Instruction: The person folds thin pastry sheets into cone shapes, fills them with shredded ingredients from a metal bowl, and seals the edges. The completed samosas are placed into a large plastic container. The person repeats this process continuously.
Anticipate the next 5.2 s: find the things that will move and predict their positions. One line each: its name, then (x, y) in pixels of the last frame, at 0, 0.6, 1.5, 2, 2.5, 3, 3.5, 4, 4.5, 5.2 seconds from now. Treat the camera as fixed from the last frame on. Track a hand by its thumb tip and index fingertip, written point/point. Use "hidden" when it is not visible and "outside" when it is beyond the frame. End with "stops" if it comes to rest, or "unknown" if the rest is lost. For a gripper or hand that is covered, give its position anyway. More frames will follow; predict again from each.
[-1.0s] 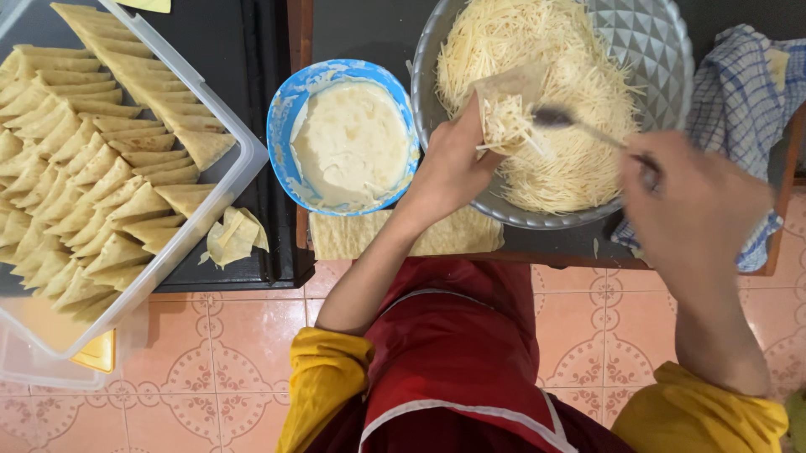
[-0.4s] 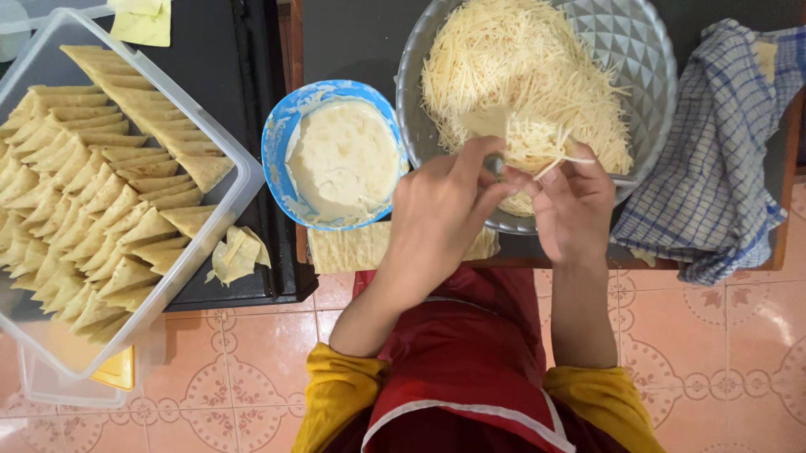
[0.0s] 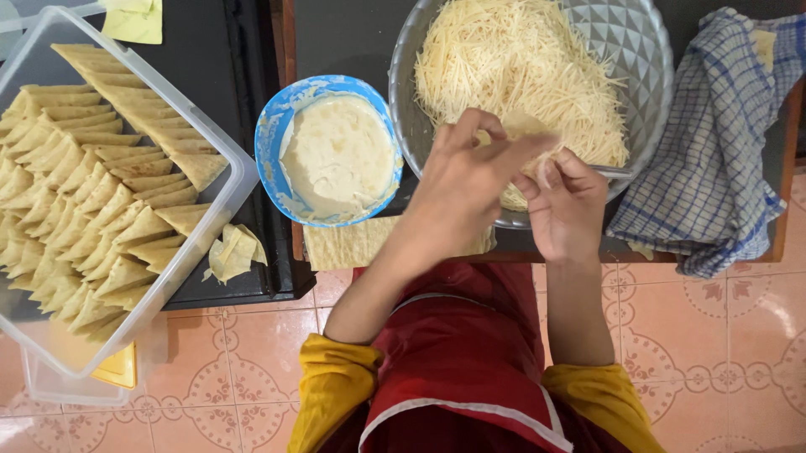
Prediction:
thin pastry samosa wrapper: (529, 136) (547, 142) (527, 140) (538, 146) (528, 188) (549, 160) (564, 160) (555, 174) (395, 247) (309, 215)
left hand: (492, 181)/(542, 142) (546, 194)/(540, 159) (531, 196)/(529, 157) (529, 156)/(536, 145) (513, 208)/(510, 182) (512, 182)/(509, 171) (529, 178)/(527, 138) (519, 191)/(518, 128) (400, 267)/(400, 235) (326, 237)/(303, 197)
right hand: (546, 164)/(536, 147) (554, 161)/(544, 149) (566, 153)/(591, 100) (536, 171)/(597, 127) (547, 188)/(572, 134) (550, 179)/(605, 149) (566, 172)/(624, 152) (557, 184)/(602, 158) (404, 257)/(396, 229) (329, 121)/(340, 152)

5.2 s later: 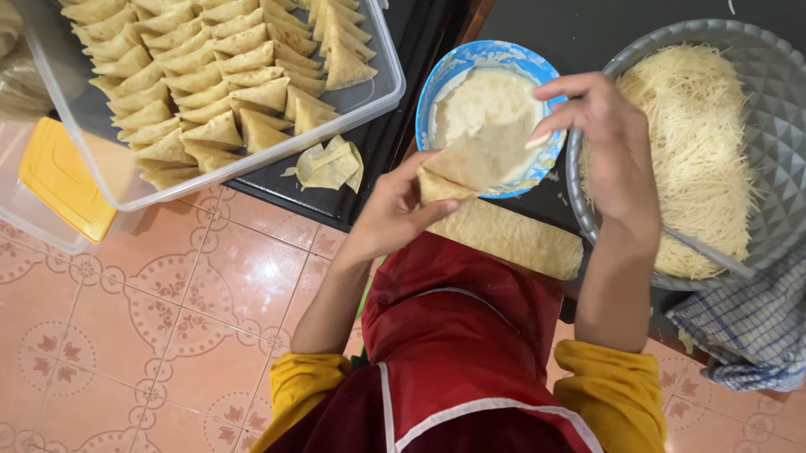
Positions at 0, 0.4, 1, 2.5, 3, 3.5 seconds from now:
thin pastry samosa wrapper: (453, 176) (478, 202) (450, 198) (507, 213) (493, 204) (508, 224)
left hand: (458, 204)/(458, 158) (482, 237)/(489, 173) (457, 232)/(460, 169) (489, 236)/(511, 184) (494, 220)/(467, 147) (501, 239)/(516, 235)
right hand: (590, 105)/(533, 136) (559, 133)/(474, 177) (453, 119)/(467, 124) (523, 202)/(570, 155) (513, 224)/(576, 186) (542, 227)/(547, 161)

